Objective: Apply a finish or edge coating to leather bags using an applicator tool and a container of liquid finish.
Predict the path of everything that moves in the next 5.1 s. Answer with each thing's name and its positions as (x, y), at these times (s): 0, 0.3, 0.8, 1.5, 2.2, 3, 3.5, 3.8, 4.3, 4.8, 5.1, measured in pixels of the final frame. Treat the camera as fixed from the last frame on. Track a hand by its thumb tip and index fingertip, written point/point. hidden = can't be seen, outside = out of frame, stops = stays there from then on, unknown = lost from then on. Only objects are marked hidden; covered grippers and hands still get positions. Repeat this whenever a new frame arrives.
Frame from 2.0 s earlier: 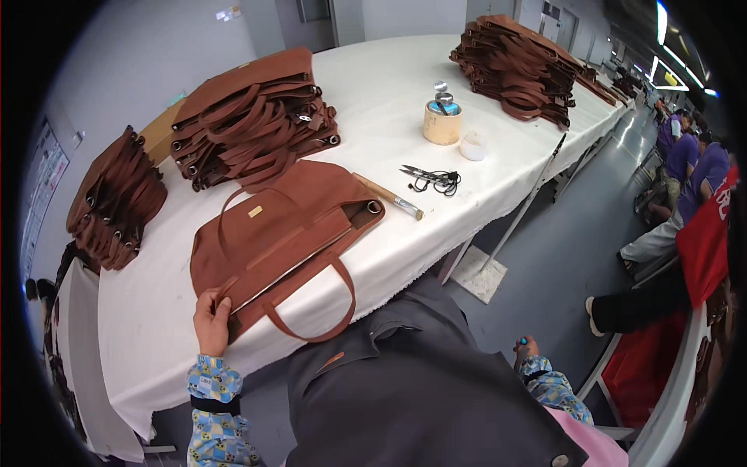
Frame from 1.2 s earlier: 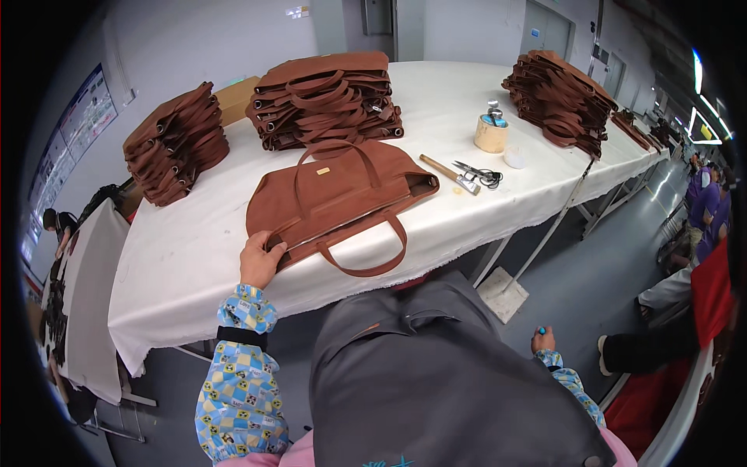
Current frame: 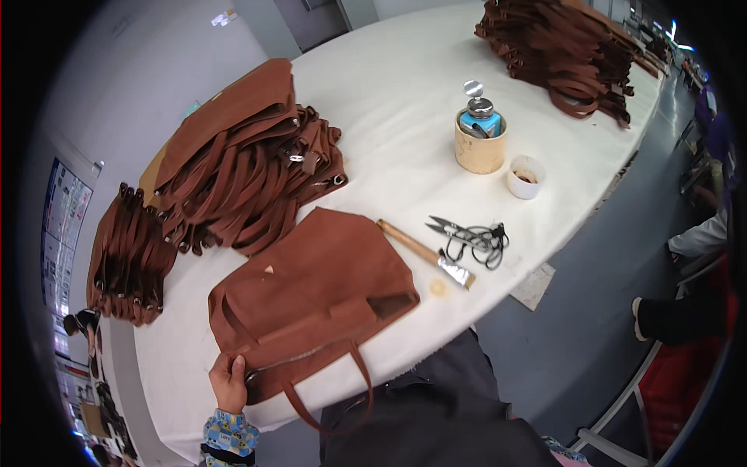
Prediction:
brown leather tote bag: (313, 298) (308, 318) (313, 286) (289, 334) (303, 310) (299, 313) (314, 303) (311, 311) (312, 297) stops
blue-handled applicator awl: hidden hidden hidden (525, 312) (333, 321) (340, 332) (352, 326) (560, 180) (561, 181) (552, 183) (590, 196)
left hand: (242, 360)/(244, 364) (243, 363)/(240, 361) (239, 349)/(241, 353) (294, 396)/(290, 388) (326, 385)/(323, 370) (327, 382)/(320, 370) (320, 388)/(313, 373) (268, 386)/(248, 366) (314, 402)/(303, 380) (317, 402)/(303, 380) (321, 399)/(309, 370)
right hand: (490, 394)/(491, 394) (473, 393)/(474, 394) (524, 361)/(524, 361) (539, 301)/(525, 289) (320, 330)/(344, 311) (333, 341)/(340, 326) (346, 339)/(354, 321) (570, 157)/(561, 166) (554, 164)/(559, 178) (540, 172)/(546, 181) (603, 180)/(595, 184)

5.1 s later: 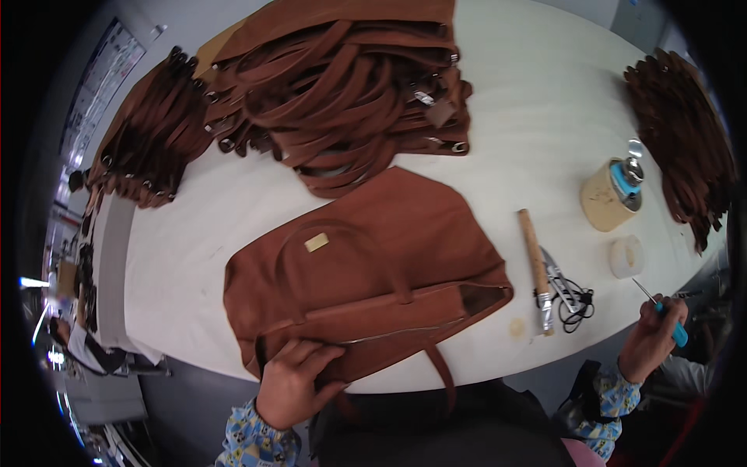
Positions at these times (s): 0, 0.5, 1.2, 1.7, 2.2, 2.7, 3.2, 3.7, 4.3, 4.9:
brown leather tote bag: (368, 274) (347, 283) (340, 287) (339, 287) (317, 288) (307, 295) (304, 295) (308, 293) (312, 291) (324, 293)
blue-handled applicator awl: (662, 312) (503, 345) (488, 346) (499, 353) (441, 370) (429, 367) (426, 356) (407, 339) (473, 326) (488, 320)
left hand: (338, 384)/(338, 353) (356, 389)/(343, 356) (354, 386)/(344, 354) (349, 384)/(344, 359) (328, 369)/(315, 354) (324, 371)/(314, 353) (287, 399)/(276, 373) unknown
right hand: (678, 307)/(670, 305) (502, 346)/(505, 332) (481, 344)/(489, 335) (496, 355)/(505, 343) (427, 383)/(438, 361) (415, 382)/(422, 360) (415, 372)/(424, 340) (400, 356)/(402, 338) (486, 318)/(478, 309) (497, 307)/(489, 305)

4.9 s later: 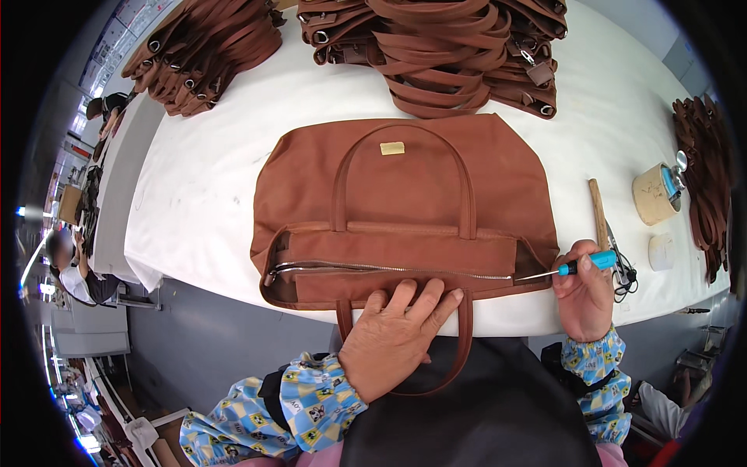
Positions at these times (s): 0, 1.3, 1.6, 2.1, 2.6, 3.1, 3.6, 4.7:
brown leather tote bag: (405, 210) (404, 190) (403, 196) (390, 195) (384, 200) (375, 207) (369, 211) (436, 205)
blue-handled applicator awl: (574, 266) (540, 252) (543, 261) (538, 262) (552, 256) (501, 323) (458, 311) (687, 284)
left hand: (425, 355)/(453, 296) (409, 273)/(409, 215) (406, 288)/(399, 259) (379, 264)/(373, 229) (359, 332)/(360, 309) (369, 341)/(365, 317) (374, 348)/(366, 329) (356, 320)/(350, 307)
right hand: (586, 254)/(576, 252) (546, 251)/(540, 240) (553, 258)/(545, 248) (542, 264)/(539, 251) (564, 252)/(554, 243) (514, 348)/(510, 305) (451, 334)/(450, 301) (689, 272)/(686, 274)

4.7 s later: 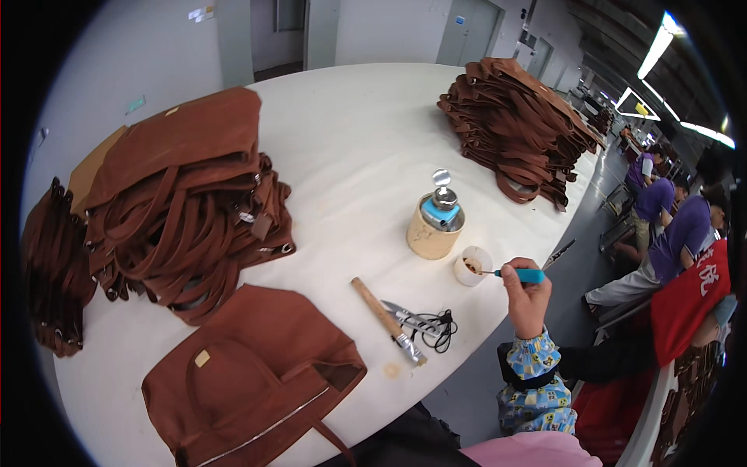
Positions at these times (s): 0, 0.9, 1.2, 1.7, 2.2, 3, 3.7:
brown leather tote bag: (254, 376) (254, 362) (247, 384) (214, 415) (215, 423) (214, 424) (207, 426)
blue-handled applicator awl: (514, 274) (495, 268) (506, 279) (293, 442) (260, 455) (259, 453) outside
left hand: outside outside outside outside/(247, 458) outside/(257, 463) outside/(261, 465) outside/(246, 463)
right hand: (507, 266)/(507, 267) (487, 264)/(489, 265) (511, 274)/(508, 271) (299, 452)/(291, 427) (260, 464)/(255, 448) (261, 462)/(255, 447) outside

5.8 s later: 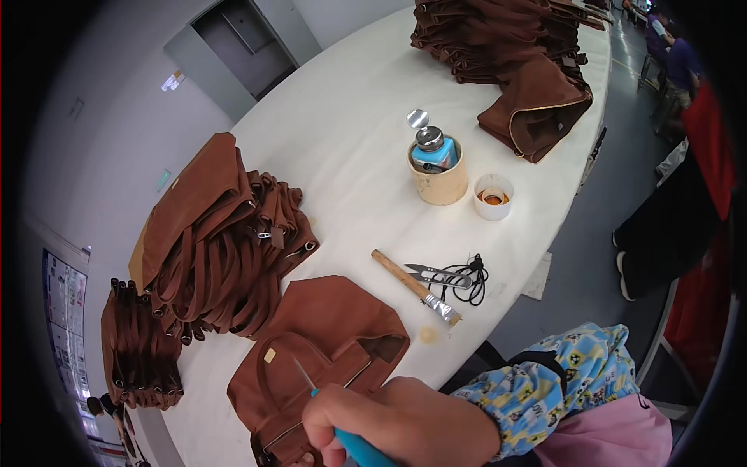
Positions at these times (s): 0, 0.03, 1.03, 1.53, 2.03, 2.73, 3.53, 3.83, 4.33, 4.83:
brown leather tote bag: (315, 356) (317, 355) (295, 388) (295, 391) (297, 383) (296, 373) (311, 375) (298, 383) (293, 394) (244, 422)
blue-handled applicator awl: (341, 430) (343, 425) (294, 431) (320, 431) (310, 427) (450, 304) (450, 303) (454, 299) (461, 282) (460, 283)
left hand: (325, 441)/(319, 424) (326, 439)/(319, 422) (354, 455)/(344, 440) (358, 457)/(353, 452) (346, 464)/(340, 447) (313, 458)/(281, 436) (317, 443)/(296, 428) (315, 458)/(307, 456) (252, 436)/(227, 410) (199, 424)/(214, 425)
right hand: outside/(339, 454) outside/(343, 445) (288, 437)/(296, 421) (314, 433)/(320, 425) (305, 437)/(306, 431) (437, 322)/(441, 308) (443, 317)/(438, 305) (449, 311)/(441, 300) (459, 294)/(453, 281) (449, 290)/(445, 276)

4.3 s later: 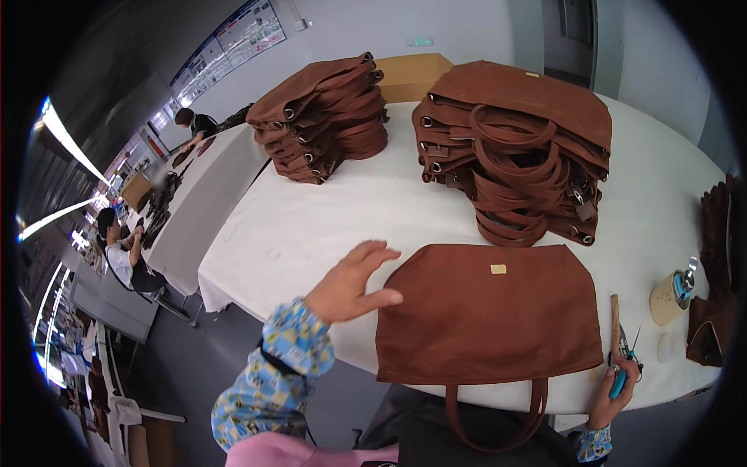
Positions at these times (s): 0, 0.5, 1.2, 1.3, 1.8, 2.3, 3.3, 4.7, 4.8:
brown leather tote bag: (490, 315) (429, 290) (272, 290) (294, 290) (279, 249) stops
blue-handled applicator awl: (623, 368) (624, 367) (625, 367) (624, 368) (625, 371) (624, 378) (635, 392) (669, 374) (708, 343)
brown leather tote bag: (523, 96) (523, 96) (523, 96) (523, 96) (523, 96) (523, 96) (488, 353) (507, 328) (511, 323)
left hand: (399, 301)/(393, 255) (355, 235)/(359, 249) (267, 321)/(277, 306) (262, 316)/(274, 304) (279, 265)/(266, 232) (321, 223)/(320, 208) (444, 388)/(442, 369) (478, 400)/(494, 358) (495, 391)/(495, 359)
right hand: (614, 373)/(621, 362) (616, 365)/(622, 354) (616, 362)/(623, 353) (617, 362)/(623, 353) (619, 376)/(630, 361) (614, 379)/(631, 366) (611, 390)/(639, 381) (655, 393)/(666, 374) (713, 350)/(712, 332)

